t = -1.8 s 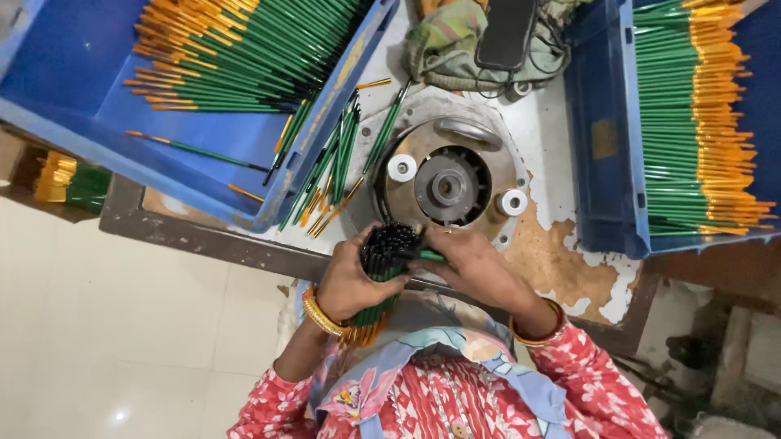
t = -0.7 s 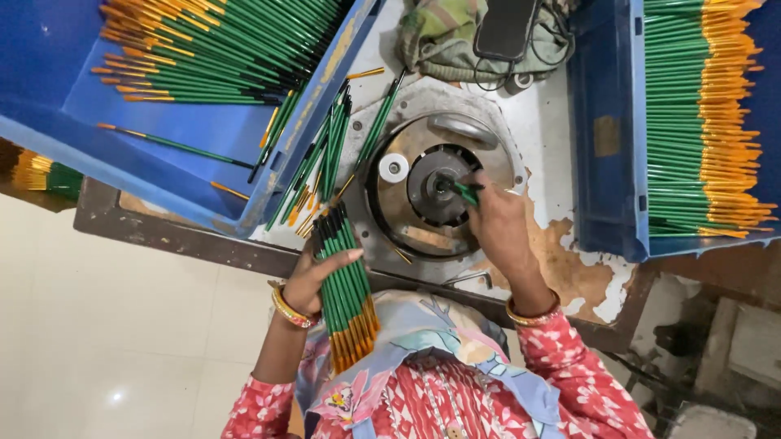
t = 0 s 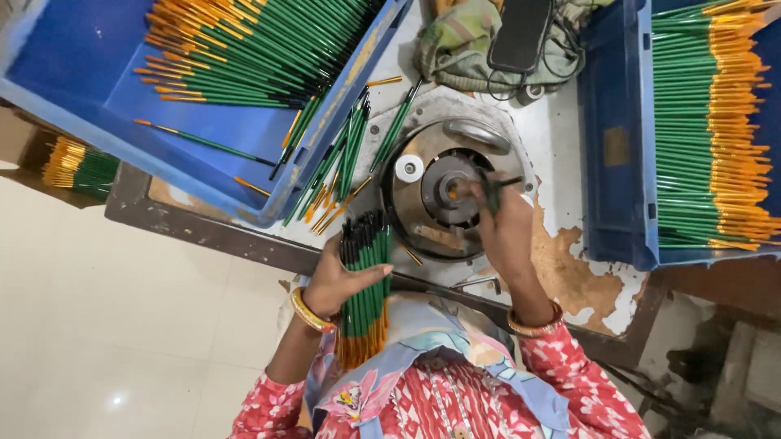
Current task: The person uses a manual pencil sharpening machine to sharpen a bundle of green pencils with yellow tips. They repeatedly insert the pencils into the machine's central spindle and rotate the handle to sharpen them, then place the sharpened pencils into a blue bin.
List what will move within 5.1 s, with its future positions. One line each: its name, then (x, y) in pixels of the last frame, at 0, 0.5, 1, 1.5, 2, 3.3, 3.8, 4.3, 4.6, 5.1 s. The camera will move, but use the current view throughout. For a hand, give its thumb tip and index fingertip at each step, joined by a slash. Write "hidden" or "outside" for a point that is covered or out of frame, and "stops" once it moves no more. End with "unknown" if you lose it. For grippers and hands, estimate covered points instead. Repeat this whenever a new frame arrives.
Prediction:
large bundle of green pencils with yellow tips: (364, 290) (360, 291) (356, 290) (372, 276) (355, 281) (362, 286) (373, 276) (361, 281) stops
small bunch of green pencils: (491, 193) (476, 201) (468, 201) (517, 234) (473, 200) (464, 201) (468, 241) (473, 198) (470, 195) (544, 221)
left hand: (388, 269)/(375, 233) (370, 256)/(360, 225) (368, 265)/(358, 236) (397, 263)/(387, 231) (367, 254)/(358, 233) (376, 262)/(367, 237) (400, 271)/(394, 233) (375, 256)/(369, 240) (382, 260)/(372, 236) (389, 256)/(375, 238)
right hand: (476, 195)/(479, 185) (478, 215)/(480, 193) (465, 208)/(470, 195) (485, 234)/(481, 223) (473, 207)/(480, 189) (465, 210)/(472, 190) (448, 251)/(463, 239) (478, 214)/(482, 185) (470, 204)/(473, 180) (513, 210)/(521, 197)

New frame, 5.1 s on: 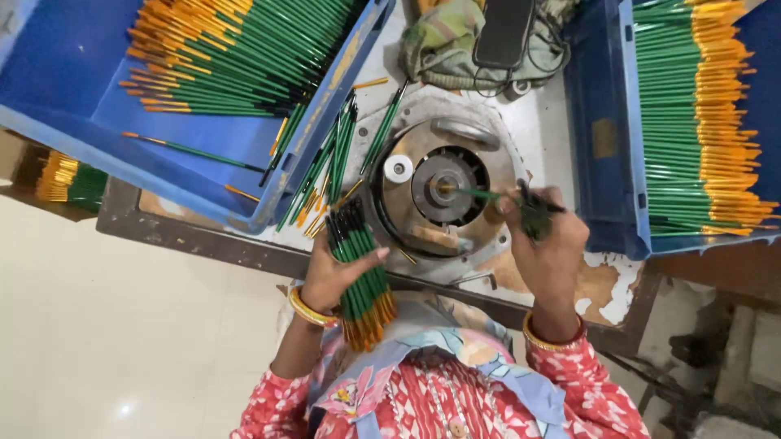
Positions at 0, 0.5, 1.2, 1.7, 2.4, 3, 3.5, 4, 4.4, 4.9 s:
large bundle of green pencils with yellow tips: (359, 277) (359, 281) (362, 276) (353, 280) (356, 278) (357, 278) (322, 263) (314, 245) (353, 272) (341, 280)
small bunch of green pencils: (533, 215) (462, 192) (518, 210) (460, 194) (497, 204) (462, 194) (490, 196) (658, 120) hidden hidden
left hand: (382, 254)/(367, 238) (370, 258)/(362, 234) (383, 260)/(370, 241) (364, 249)/(359, 237) (373, 250)/(364, 236) (368, 251)/(359, 238) (329, 246)/(324, 233) (309, 250)/(307, 233) (373, 248)/(359, 224) (336, 237)/(337, 225)
right hand: (503, 205)/(510, 192) (460, 206)/(468, 182) (489, 201)/(502, 193) (455, 203)/(467, 179) (478, 205)/(493, 181) (455, 203)/(468, 182) (483, 212)/(509, 175) (608, 119)/(650, 76) (554, 142)/(567, 121) (552, 192)/(549, 191)

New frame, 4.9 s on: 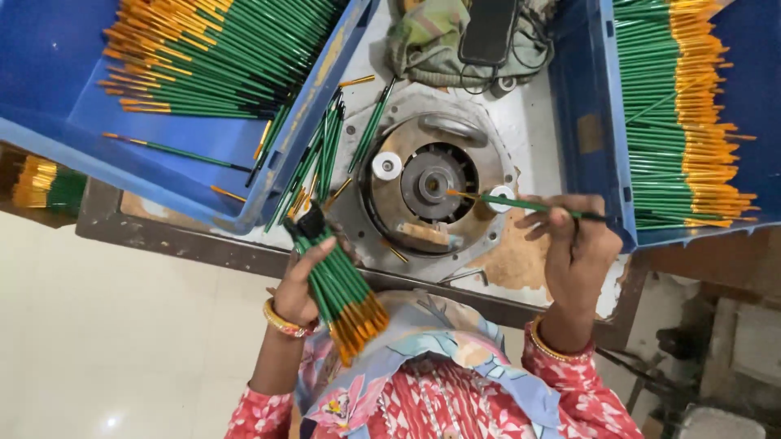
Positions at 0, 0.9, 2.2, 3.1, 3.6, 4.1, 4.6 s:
large bundle of green pencils with yellow tips: (334, 284) (366, 268) (380, 265) (367, 266) (385, 274) (358, 273) (366, 274)
small bunch of green pencils: (527, 205) (488, 189) (525, 211) (474, 188) (452, 250) (461, 197) (472, 193)
left hand: (330, 240)/(331, 228) (389, 253)/(378, 227) (403, 270)/(385, 223) (385, 253)/(378, 231) (408, 282)/(400, 239) (372, 247)/(368, 240) (389, 265)/(380, 250)
right hand: (550, 200)/(545, 199) (462, 190)/(461, 185) (496, 210)/(493, 207) (462, 184)/(475, 178) (444, 262)/(464, 253) (463, 203)/(465, 189) (463, 199)/(468, 191)

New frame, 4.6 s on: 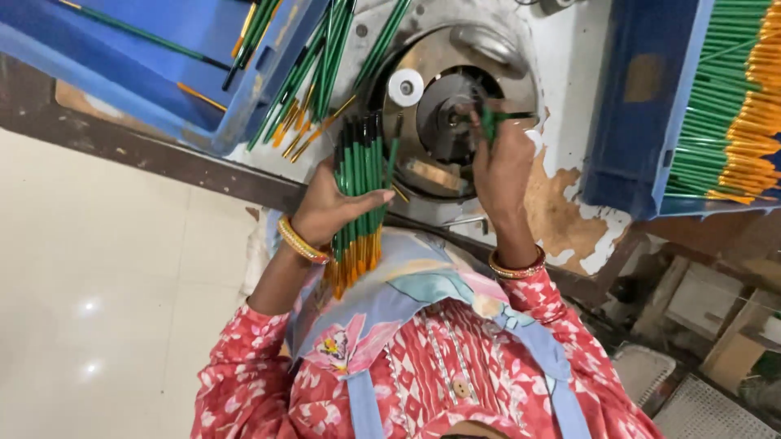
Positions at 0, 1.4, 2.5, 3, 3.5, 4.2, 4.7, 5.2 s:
large bundle of green pencils with yellow tips: (360, 205) (363, 202) (350, 198) (350, 191) (340, 192) (346, 190) (342, 193) (377, 204)
small bunch of green pencils: (489, 121) (528, 148) (472, 122) (556, 155) (464, 123) (556, 157) (474, 131) (439, 193)
left hand: (388, 197)/(378, 178) (395, 208)/(385, 170) (374, 191)/(367, 181) (375, 172)/(371, 169) (360, 173)/(358, 165) (369, 171)/(364, 164) (363, 177)/(360, 170) (398, 219)/(404, 176)
right hand: (478, 127)/(485, 117) (497, 134)/(498, 127) (467, 134)/(481, 108) (524, 146)/(527, 138) (462, 132)/(484, 102) (523, 142)/(526, 135) (467, 144)/(486, 110) (419, 200)/(433, 180)

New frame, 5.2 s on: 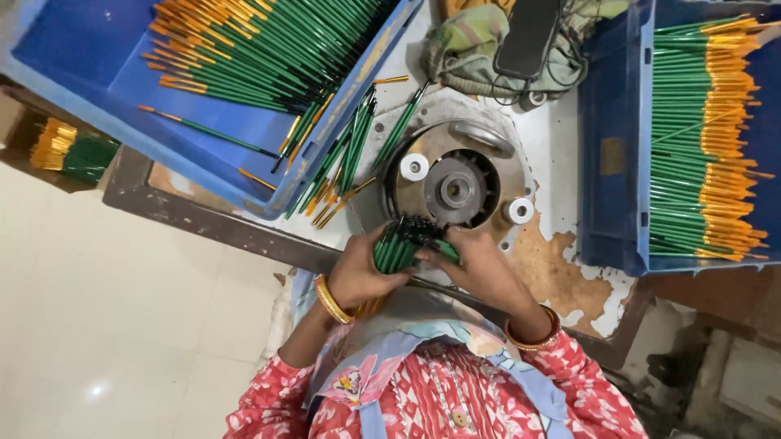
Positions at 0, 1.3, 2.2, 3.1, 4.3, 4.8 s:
large bundle of green pencils with yellow tips: (390, 260) (376, 263) (356, 255) (376, 258) (374, 259) (365, 256)
small bunch of green pencils: (444, 249) (467, 241) (577, 253) (513, 210) (505, 217) (478, 199)
left hand: (409, 273)/(413, 235) (400, 278)/(399, 251) (364, 229)/(369, 215) (399, 262)/(396, 244) (397, 263)/(399, 241) (384, 245)/(378, 233)
right hand: (427, 255)/(439, 237) (441, 254)/(448, 231) (556, 216)/(552, 215) (481, 195)/(488, 186) (479, 195)/(488, 187) (483, 203)/(487, 182)

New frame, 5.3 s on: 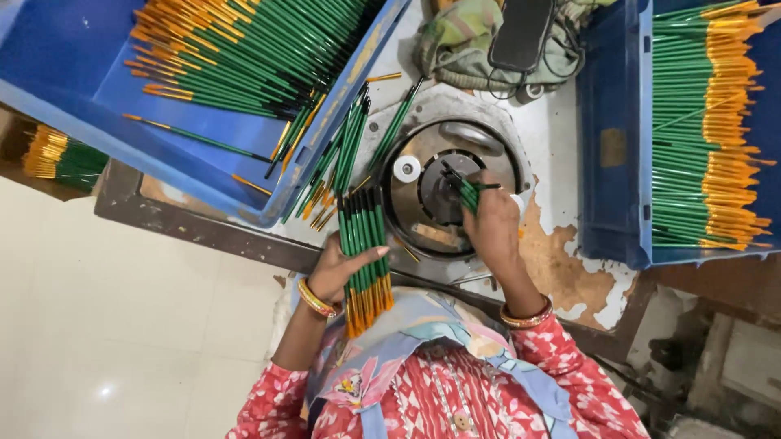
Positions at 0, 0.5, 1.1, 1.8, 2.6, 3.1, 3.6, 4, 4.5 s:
large bundle of green pencils with yellow tips: (365, 261) (371, 257) (360, 257) (367, 255) (359, 256) (362, 257) (355, 258) (368, 265) (380, 267)
small bunch of green pencils: (469, 194) (512, 239) (465, 193) (550, 237) (470, 186) (543, 221) (464, 199) (494, 225) (473, 241)
left hand: (382, 252)/(378, 244) (397, 250)/(395, 233) (382, 243)/(375, 236) (389, 240)/(381, 233) (380, 243)/(377, 233) (385, 237)/(381, 234) (372, 238)/(367, 232) (394, 265)/(391, 244) (405, 281)/(406, 259)
right hand: (470, 203)/(479, 187) (458, 251)/(465, 232) (465, 199)/(476, 179) (481, 238)/(496, 225) (468, 199)/(480, 174) (497, 220)/(508, 213) (466, 205)/(478, 181) (480, 215)/(487, 191) (449, 245)/(464, 216)

